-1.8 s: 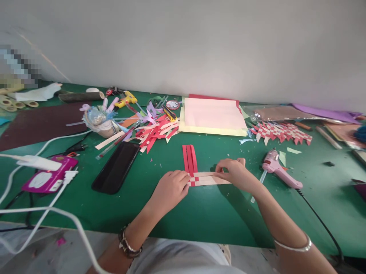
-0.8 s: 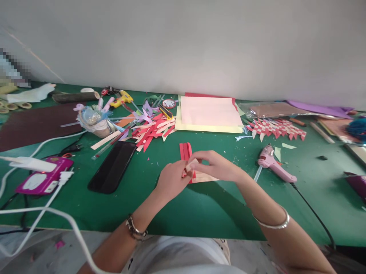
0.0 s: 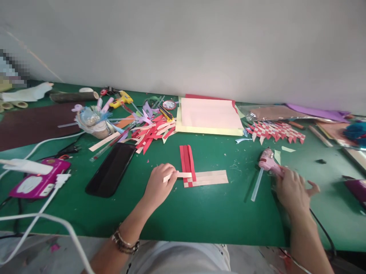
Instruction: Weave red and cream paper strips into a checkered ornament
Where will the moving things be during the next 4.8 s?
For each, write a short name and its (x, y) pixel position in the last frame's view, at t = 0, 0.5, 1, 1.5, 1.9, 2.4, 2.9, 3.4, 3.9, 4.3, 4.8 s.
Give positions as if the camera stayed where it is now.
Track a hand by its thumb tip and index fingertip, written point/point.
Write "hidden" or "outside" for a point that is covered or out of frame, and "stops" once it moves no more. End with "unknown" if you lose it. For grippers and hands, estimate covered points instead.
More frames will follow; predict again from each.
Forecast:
red and cream woven paper strips: (192, 176) (193, 177) (191, 176) (191, 177) (191, 177) (192, 177) (192, 177) (193, 177) (192, 176) (192, 177) (189, 169)
pink hot glue gun: (272, 165) (256, 172) (222, 175) (221, 174) (225, 173) (238, 175) (251, 175) (259, 175) (281, 166) (269, 166) (268, 166)
left hand: (176, 171)/(177, 179) (177, 170)/(177, 178) (176, 170)/(176, 179) (176, 169)/(176, 180) (176, 170)/(176, 180) (176, 169)/(176, 179) (176, 169)/(176, 179) (176, 169)/(176, 178) (176, 169)/(176, 178) (176, 169)/(175, 180) (191, 181)/(192, 179)
right hand: (279, 174)/(278, 169) (241, 179)/(248, 183) (222, 183)/(225, 181) (224, 183)/(225, 176) (228, 183)/(230, 175) (240, 186)/(242, 182) (251, 186)/(254, 182) (258, 187)/(262, 186) (276, 174)/(283, 172) (277, 172)/(275, 165) (193, 175)/(189, 175)

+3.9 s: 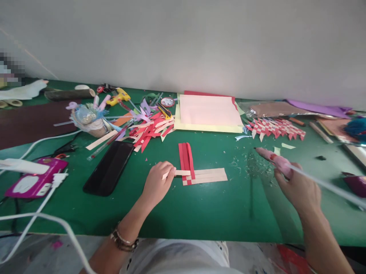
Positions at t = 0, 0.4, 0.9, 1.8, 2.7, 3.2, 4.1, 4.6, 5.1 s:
red and cream woven paper strips: (191, 174) (191, 175) (187, 167) (193, 175) (193, 175) stops
pink hot glue gun: (280, 163) (269, 163) stops
left hand: (174, 168)/(175, 177) (174, 168)/(173, 178) (189, 180)/(191, 177) (190, 188)/(193, 179) (190, 187)/(193, 177) (186, 184)/(190, 181) (186, 182)/(180, 168) (185, 179)/(184, 174) (181, 173)/(180, 156)
right hand: (276, 171)/(282, 169) (276, 169)/(274, 163) (191, 173)/(187, 173) (222, 171)/(217, 171) (229, 168)/(225, 165) (202, 181)/(197, 173) (210, 178)/(206, 167) (198, 176)/(195, 162) (201, 172)/(198, 158)

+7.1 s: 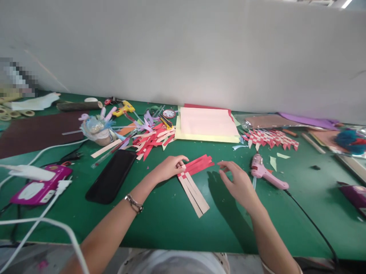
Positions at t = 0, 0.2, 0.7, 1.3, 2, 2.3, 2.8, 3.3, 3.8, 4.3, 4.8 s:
red and cream woven paper strips: (189, 174) (188, 172) (188, 170) (190, 170) (190, 169) (186, 170) (184, 168) (183, 167) stops
pink hot glue gun: (264, 172) (264, 172) (264, 172) (264, 172) (264, 172) (264, 172) (262, 170) (281, 158) (209, 155) (202, 157) (202, 156)
left hand: (187, 169)/(189, 163) (185, 163)/(188, 157) (181, 172)/(187, 172) (192, 170)/(187, 164) (185, 162)/(184, 168) (179, 158)/(183, 167) (174, 161)/(177, 169) (172, 161)/(177, 167) (171, 162)/(174, 168) stops
right hand: (221, 171)/(217, 166) (206, 166)/(199, 163) (201, 161)/(198, 161) (202, 154)/(199, 159) (198, 157)/(195, 154) (228, 154)/(223, 148) (267, 182)/(268, 178) (267, 164)/(276, 167) (209, 164)/(216, 164) (206, 167)/(210, 165) (208, 166)/(211, 164)

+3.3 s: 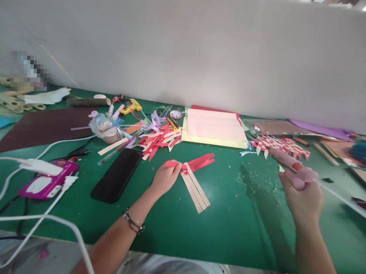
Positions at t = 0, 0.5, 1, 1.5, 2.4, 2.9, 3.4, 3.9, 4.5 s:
pink hot glue gun: (295, 169) (217, 160) (209, 161) (209, 160) (221, 157) (227, 156) (232, 154) (235, 153) (258, 173)
right hand: (279, 174)/(288, 178) (216, 169)/(223, 169) (212, 171)/(217, 170) (214, 171)/(218, 169) (226, 167)/(229, 167) (231, 166)/(232, 165) (234, 165)/(237, 165) (238, 164)/(241, 165) (262, 180)/(264, 176)

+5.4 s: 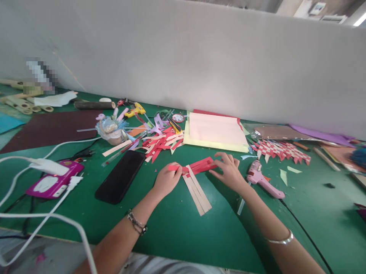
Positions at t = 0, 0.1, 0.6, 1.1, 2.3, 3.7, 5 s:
left hand: (180, 166)/(182, 174) (180, 166)/(182, 174) (180, 167)/(182, 174) (180, 166)/(182, 174) (189, 177)/(190, 172) (188, 180)/(189, 170) (187, 173)/(183, 165)
right hand: (211, 169)/(211, 167) (212, 168)/(213, 168) (214, 163)/(216, 168) (215, 162)/(217, 167) (209, 161)/(207, 161) (212, 158)/(208, 159) (223, 168)/(217, 164)

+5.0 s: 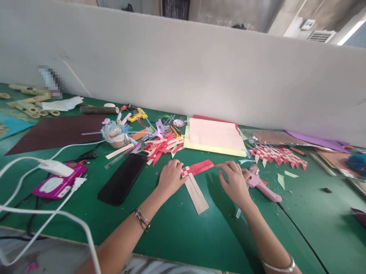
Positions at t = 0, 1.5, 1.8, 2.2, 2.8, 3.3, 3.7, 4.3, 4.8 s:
red and cream woven paper strips: (190, 173) (199, 177) (199, 177) (199, 176) (198, 176) (199, 176) (198, 176) (196, 179) (198, 181)
left hand: (187, 176)/(184, 168) (181, 178)/(186, 177) (191, 196)/(195, 175) (195, 201)/(199, 177) (193, 198)/(197, 177) (194, 198)/(196, 176) (194, 203)/(195, 178) (185, 203)/(191, 178) unknown
right hand: (222, 172)/(216, 167) (263, 187)/(255, 187) (222, 180)/(209, 174) (211, 180)/(203, 170) (212, 176)/(204, 168) (212, 174)/(204, 168) (210, 170)/(201, 164) (209, 171)/(204, 163) (205, 174)/(203, 171)

